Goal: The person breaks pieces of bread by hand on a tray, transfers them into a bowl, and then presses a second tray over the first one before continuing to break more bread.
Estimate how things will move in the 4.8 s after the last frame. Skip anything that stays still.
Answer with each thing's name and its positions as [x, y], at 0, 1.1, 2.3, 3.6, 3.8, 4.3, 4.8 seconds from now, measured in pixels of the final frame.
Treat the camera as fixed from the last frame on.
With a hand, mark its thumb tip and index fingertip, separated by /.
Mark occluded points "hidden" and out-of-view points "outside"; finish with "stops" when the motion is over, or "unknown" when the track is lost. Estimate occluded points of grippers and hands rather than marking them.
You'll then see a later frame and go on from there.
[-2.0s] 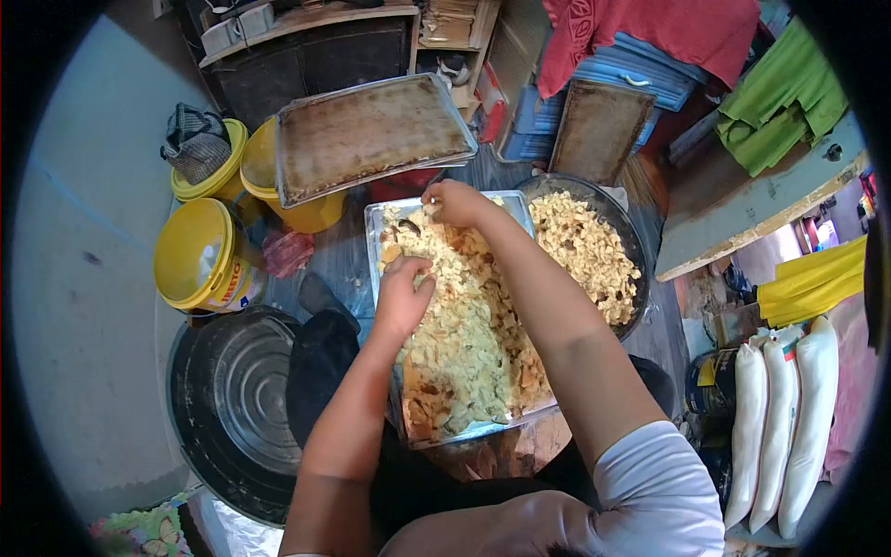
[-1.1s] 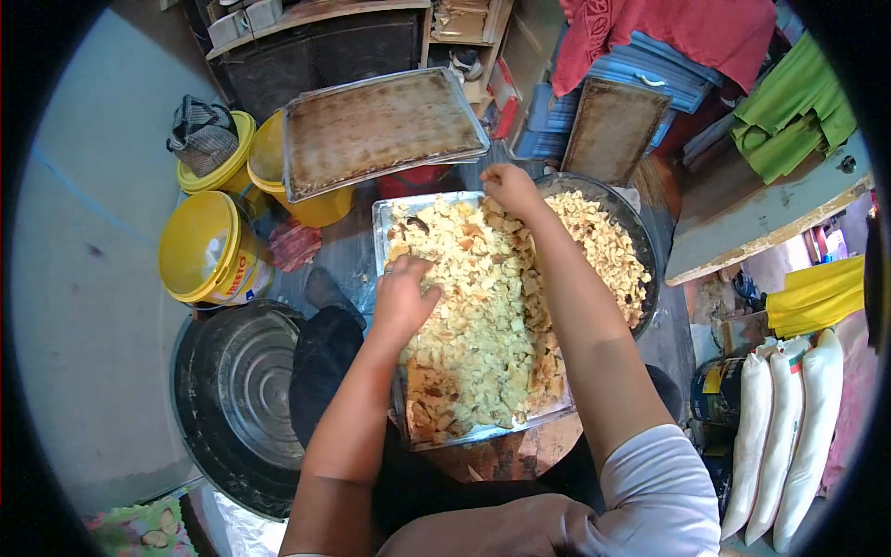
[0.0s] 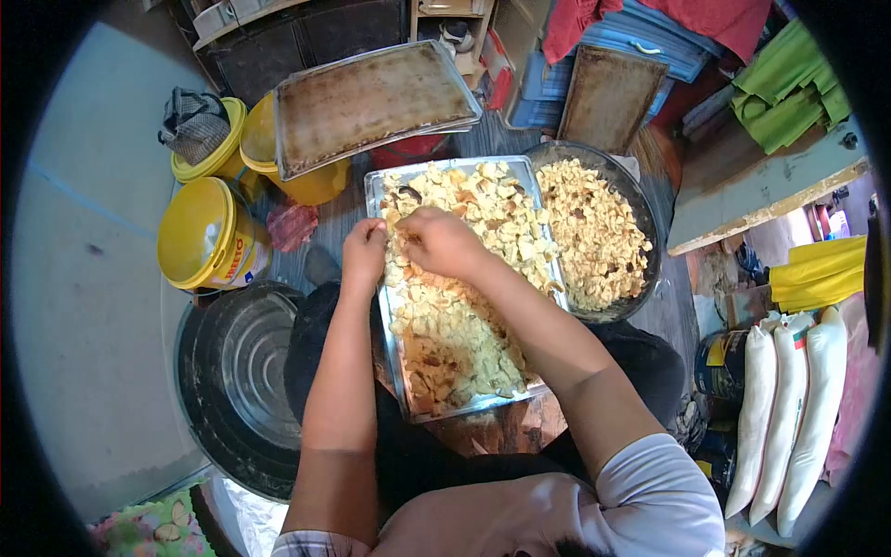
small bunch of bread pieces: hidden [568, 280] [520, 174] [523, 154] [480, 167] [412, 158] [401, 181]
left hand: [381, 221]/[384, 225] [443, 257]/[423, 220] [436, 247]/[421, 221] [405, 232]/[392, 219] [406, 232]/[393, 219] [398, 232]/[384, 216] [392, 231]/[379, 217]
right hand: [413, 237]/[404, 229] [556, 290]/[560, 286] [528, 177]/[519, 167] [523, 157]/[521, 149] [486, 170]/[474, 155] [412, 169]/[401, 153] [408, 178]/[398, 175]

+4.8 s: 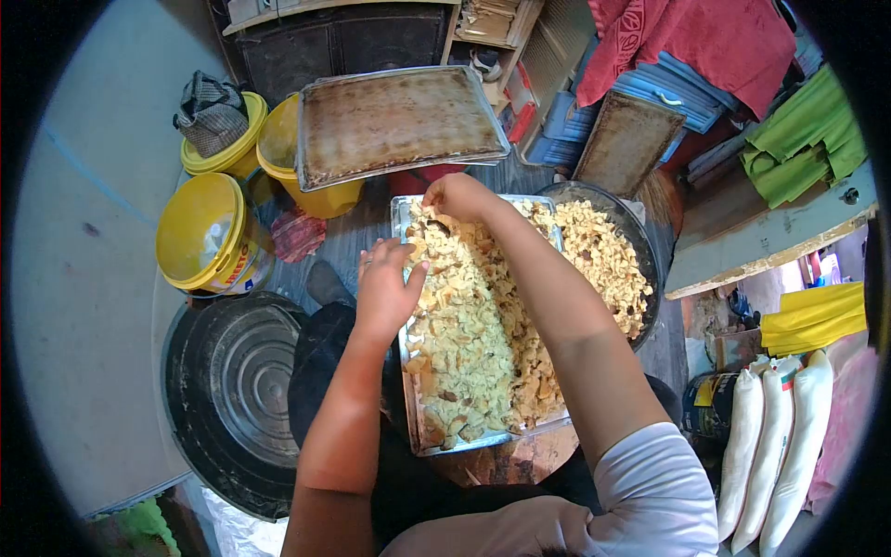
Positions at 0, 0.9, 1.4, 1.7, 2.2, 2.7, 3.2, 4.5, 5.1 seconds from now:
metal baking tray: [400, 124] [400, 124] [400, 124] [400, 124] [401, 118] [411, 107] [501, 230] [501, 326] [495, 318]
left hand: [424, 262]/[410, 246] [481, 319]/[461, 274] [393, 318]/[374, 293] [322, 239]/[319, 231] [302, 157]/[315, 164] [351, 140]/[351, 135] [463, 452]/[500, 388] [417, 345]/[403, 318] [392, 293]/[381, 279]
right hand: [437, 207]/[427, 202] [531, 309]/[549, 274] [454, 366]/[446, 350] [383, 377]/[367, 343] [464, 358]/[457, 332] [525, 352]/[519, 329] [631, 313]/[609, 290] [569, 320]/[576, 304] [593, 240]/[580, 231]

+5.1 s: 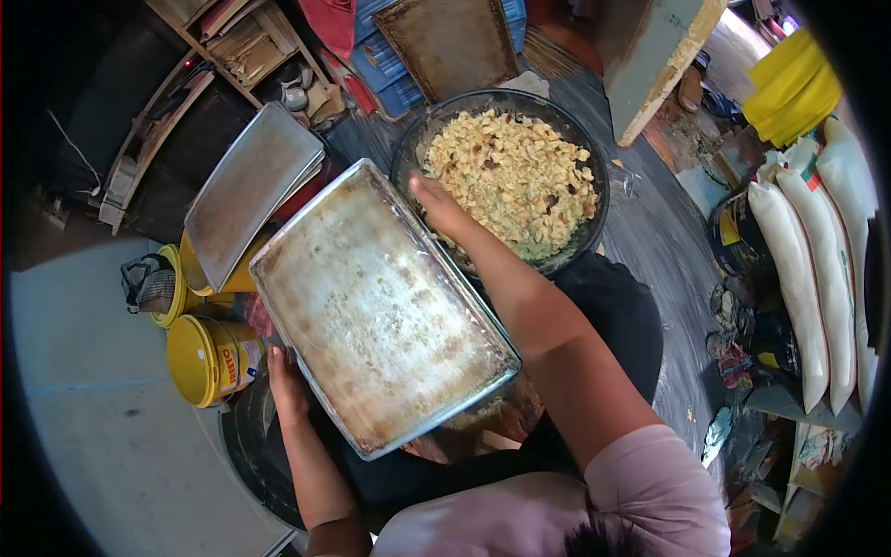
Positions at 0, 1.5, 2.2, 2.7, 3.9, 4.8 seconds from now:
metal baking tray: [379, 306] [378, 282] [375, 271] [363, 306] [366, 318] [366, 318]
handful of bread pieces: hidden hidden [504, 202] [488, 161] [352, 320] [357, 332]
left hand: [273, 345]/[277, 333] [343, 333]/[304, 307] [381, 339]/[347, 310] [370, 337]/[345, 312] [322, 334]/[319, 324] [401, 400]/[392, 385]
right hand: [411, 177]/[412, 170] [480, 183]/[500, 157] [508, 213]/[502, 186] [468, 173]/[469, 150] [361, 377]/[347, 331] [380, 330]/[371, 315]

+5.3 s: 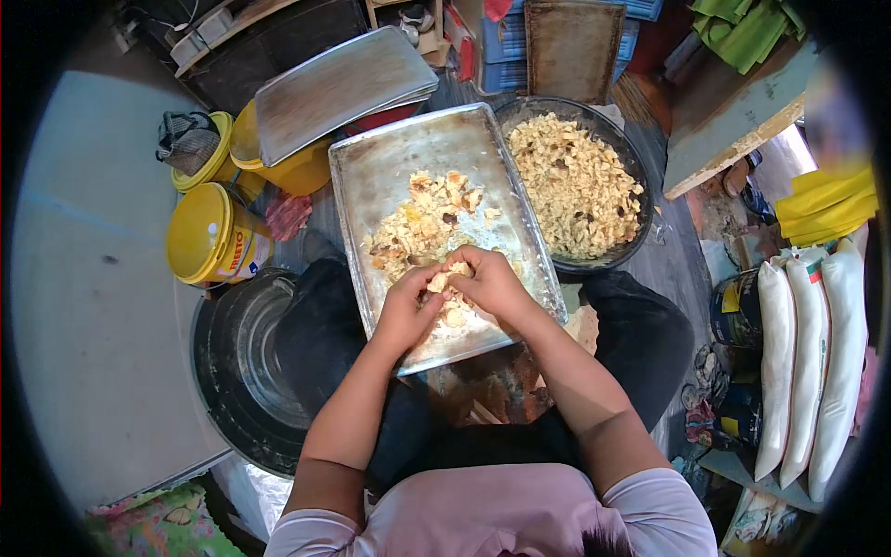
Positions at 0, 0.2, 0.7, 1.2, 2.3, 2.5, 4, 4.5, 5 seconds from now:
handful of bread pieces: [434, 251] [434, 248] [436, 250] [436, 250] [445, 264] [440, 266] [438, 279] [442, 276] [440, 298]
left hand: [444, 288]/[433, 263] [434, 288]/[427, 283] [439, 331]/[422, 316] [429, 318]/[415, 276] [423, 276]/[397, 239] [432, 281]/[407, 240] [417, 275]/[401, 234] [416, 308]/[401, 272] [422, 331]/[390, 292]
right hand: [451, 276]/[448, 266] [474, 259]/[466, 242] [465, 375]/[451, 352] [477, 504]/[496, 487] [443, 208]/[446, 173] [458, 253]/[453, 213] [475, 305]/[469, 258] [439, 216]/[441, 175] [400, 286]/[389, 250]

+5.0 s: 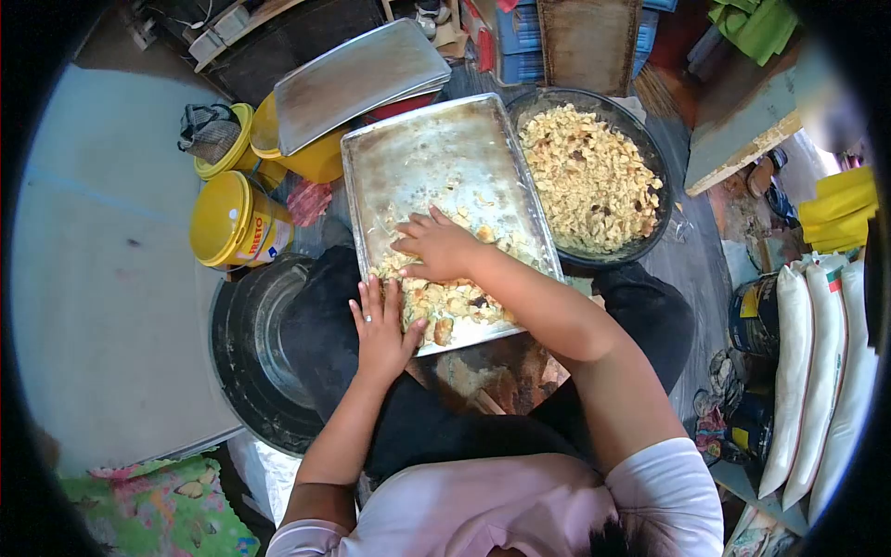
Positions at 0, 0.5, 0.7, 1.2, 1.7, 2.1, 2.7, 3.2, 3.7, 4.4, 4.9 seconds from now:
handful of bread pieces: [445, 285] [435, 269] [448, 266] [455, 286] [455, 286] [455, 286] [455, 286] [455, 286] hidden hidden hidden
handful of bread pieces: hidden hidden hidden hidden [586, 215] [605, 150] [415, 173] [434, 198] [415, 197] [419, 189] [429, 192]
left hand: [423, 317]/[393, 277] [461, 332]/[463, 295] [475, 330]/[476, 286] [489, 286]/[488, 242] [476, 283]/[474, 234] [443, 245]/[435, 208] [385, 176]/[384, 167] [398, 209]/[399, 202] [407, 220]/[407, 188] [417, 196]/[413, 187] [414, 190]/[408, 182]
right hand: [403, 271]/[394, 237] [482, 304]/[465, 256] [492, 257]/[488, 209] [571, 218]/[600, 201] [584, 223]/[587, 204] [592, 148]/[608, 143] [440, 196]/[430, 154] [482, 197]/[474, 181] [423, 198]/[424, 184] [418, 183]/[423, 176] [447, 171]/[451, 177]

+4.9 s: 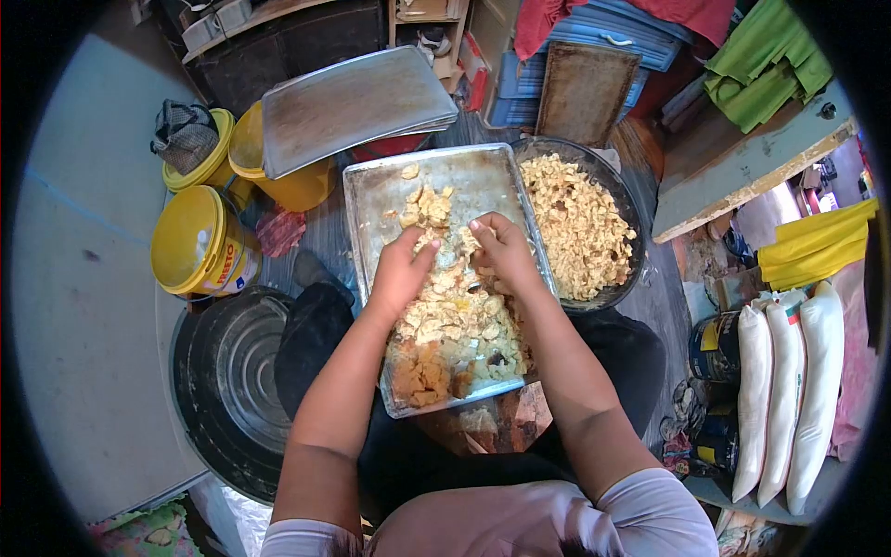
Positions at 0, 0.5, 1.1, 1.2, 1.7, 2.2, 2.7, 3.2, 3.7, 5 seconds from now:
handful of bread pieces: [448, 245] [451, 254] [427, 259] [427, 259] [443, 259] [447, 258] [470, 255] [489, 269] [453, 258] [466, 267]
left hand: [437, 242]/[426, 232] [421, 255]/[426, 233] [394, 234]/[384, 225] [394, 241]/[381, 236] [397, 255]/[393, 236] [433, 254]/[432, 230] [451, 280]/[458, 261] [467, 287]/[471, 266] [425, 254]/[420, 238] [413, 250]/[408, 237]
right hand: [470, 225]/[470, 231] [485, 242]/[487, 234] [454, 281]/[445, 260] [460, 274]/[456, 259] [489, 244]/[494, 236] [454, 250]/[457, 239] [497, 235]/[499, 214] [510, 269]/[509, 249] [478, 252]/[475, 237] [531, 280]/[528, 261]

